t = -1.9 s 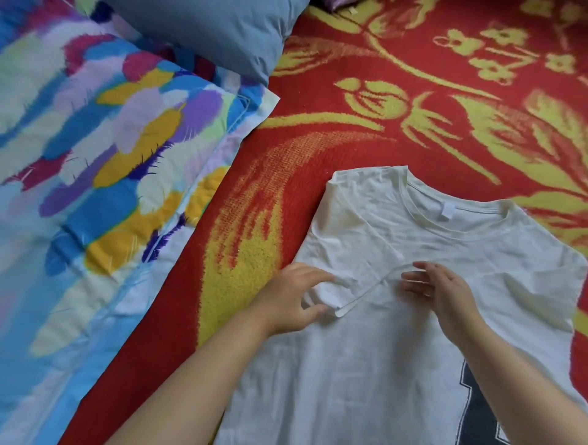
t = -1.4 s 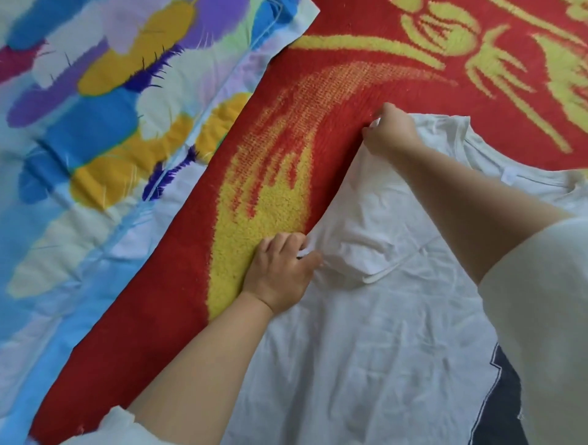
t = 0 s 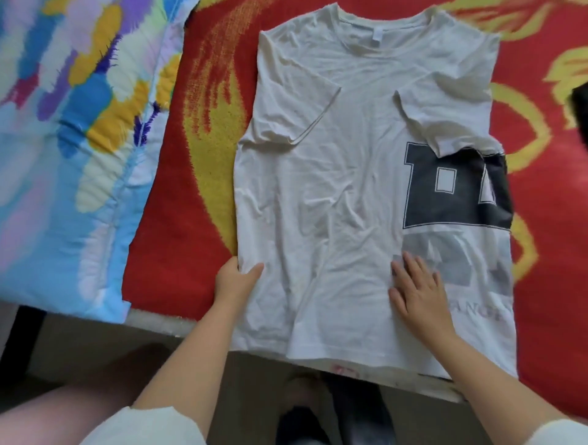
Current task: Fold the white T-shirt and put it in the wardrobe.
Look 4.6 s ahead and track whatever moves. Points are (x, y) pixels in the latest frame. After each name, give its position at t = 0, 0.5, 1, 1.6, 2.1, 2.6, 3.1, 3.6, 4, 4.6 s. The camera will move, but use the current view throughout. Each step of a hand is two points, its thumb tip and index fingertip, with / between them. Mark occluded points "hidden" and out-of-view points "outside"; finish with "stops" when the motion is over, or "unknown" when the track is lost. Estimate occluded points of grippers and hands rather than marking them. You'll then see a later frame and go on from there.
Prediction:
white T-shirt: (369, 193) (366, 199) (375, 256) (394, 168) (366, 168) (366, 168) (412, 168) (351, 132) (307, 136) (307, 136)
left hand: (258, 264)/(251, 265) (227, 333)/(223, 321) (165, 369)/(167, 372) (212, 86)/(216, 63) (383, 121)/(375, 96) (464, 108)/(488, 81) (496, 112)/(491, 116) (350, 48)/(361, 56) (212, 105)/(252, 94) (228, 208)/(260, 211)
right hand: (389, 286)/(391, 265) (531, 359)/(517, 357) outside outside (498, 141)/(510, 137) (500, 188)/(516, 183) (514, 213)/(511, 216) (343, 160)/(342, 170) (246, 204)/(245, 200) (340, 232)/(319, 222)

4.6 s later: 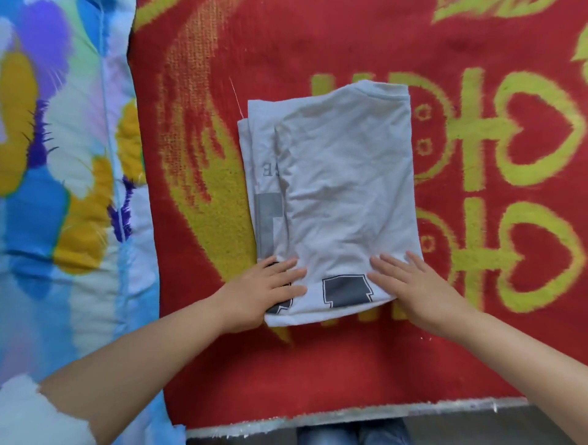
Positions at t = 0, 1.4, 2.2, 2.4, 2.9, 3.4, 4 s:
white T-shirt: (333, 202) (338, 219) (286, 232) (289, 229) (244, 392) hidden hidden
left hand: (266, 295)/(302, 285) (348, 229)/(326, 202) (261, 259)/(241, 257) (278, 253)/(253, 260) outside/(208, 401) unknown
right hand: (405, 294)/(369, 277) (397, 218)/(423, 210) (323, 218)/(306, 201) (291, 208)/(306, 205) (246, 378)/(229, 349) unknown

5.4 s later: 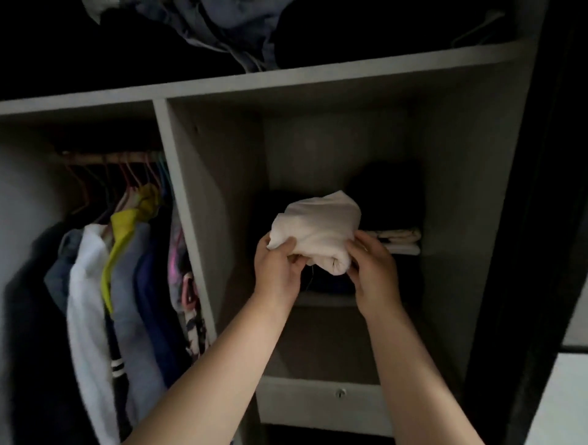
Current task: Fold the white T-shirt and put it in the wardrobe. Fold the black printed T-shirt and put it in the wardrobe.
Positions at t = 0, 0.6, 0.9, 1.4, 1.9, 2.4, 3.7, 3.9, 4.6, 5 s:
white T-shirt: (317, 229) (382, 169) (384, 173) (367, 173) (379, 179) (379, 179) hidden hidden hidden hidden
left hand: (296, 239)/(290, 223) (387, 179)/(380, 178) (377, 173)/(378, 183) (335, 195)/(334, 195) (341, 224)/(346, 211) outside unknown
right hand: (343, 241)/(344, 228) (405, 170)/(405, 167) (392, 159)/(395, 159) (376, 169)/(386, 166) (409, 215)/(399, 198) unknown

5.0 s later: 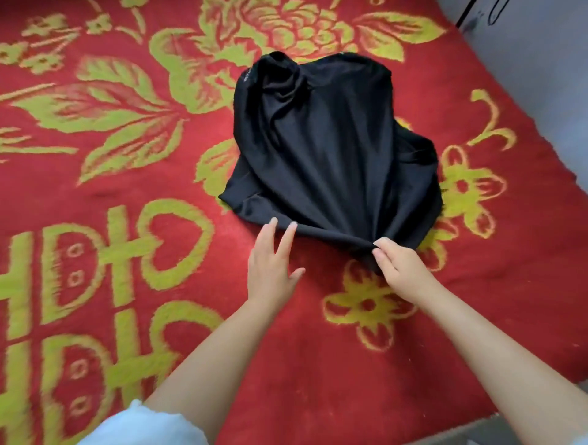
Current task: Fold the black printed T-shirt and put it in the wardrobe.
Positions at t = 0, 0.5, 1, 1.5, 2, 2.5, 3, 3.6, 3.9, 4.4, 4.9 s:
black printed long-sleeved shirt: (333, 156) (344, 271) (285, 313) (274, 307) (264, 311) outside hidden hidden hidden (113, 332) (161, 294)
left hand: (302, 279)/(291, 224) (313, 360)/(296, 370) (274, 393)/(270, 376) (411, 396)/(400, 356) (199, 388)/(212, 389) unknown
right hand: (369, 247)/(368, 260) (421, 366)/(424, 366) (406, 360)/(398, 349) (452, 330)/(429, 322) (334, 292)/(309, 274) unknown

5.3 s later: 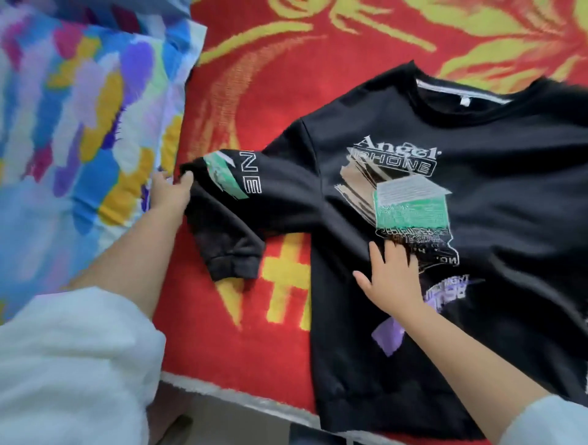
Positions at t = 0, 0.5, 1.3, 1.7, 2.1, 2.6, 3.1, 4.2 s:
black printed long-sleeved shirt: (432, 252) (435, 260) (446, 250) (505, 292) (470, 279) (461, 246) (453, 263) (453, 416)
left hand: (187, 173)/(167, 175) (242, 193)/(237, 189) (421, 278)/(420, 248) (440, 270)/(427, 246) (335, 251)/(322, 238) (395, 171)/(381, 175) (347, 187)/(315, 179) outside
right hand: (359, 294)/(380, 268) (405, 273)/(405, 255) outside outside (481, 301)/(460, 290) (587, 250)/outside (558, 254)/(574, 206) outside

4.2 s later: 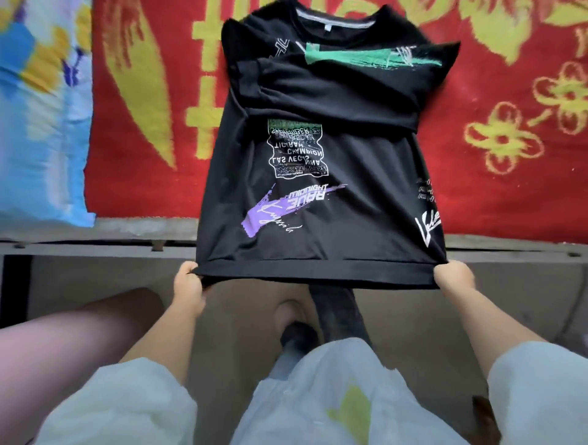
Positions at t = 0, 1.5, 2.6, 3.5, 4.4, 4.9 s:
black printed long-sleeved shirt: (326, 151) (336, 85) (350, 92) (306, 43) (263, 75) (237, 95)
left hand: (199, 276)/(203, 268) (229, 11)/(218, 23) (387, 63)/(398, 41) outside (210, 157)/(239, 111) (204, 133)/(196, 124)
right hand: (444, 277)/(439, 275) (463, 56)/(463, 69) (438, 135)/(438, 147) (328, 49)/(328, 50) (302, 130)/(283, 105) (283, 147)/(283, 136)

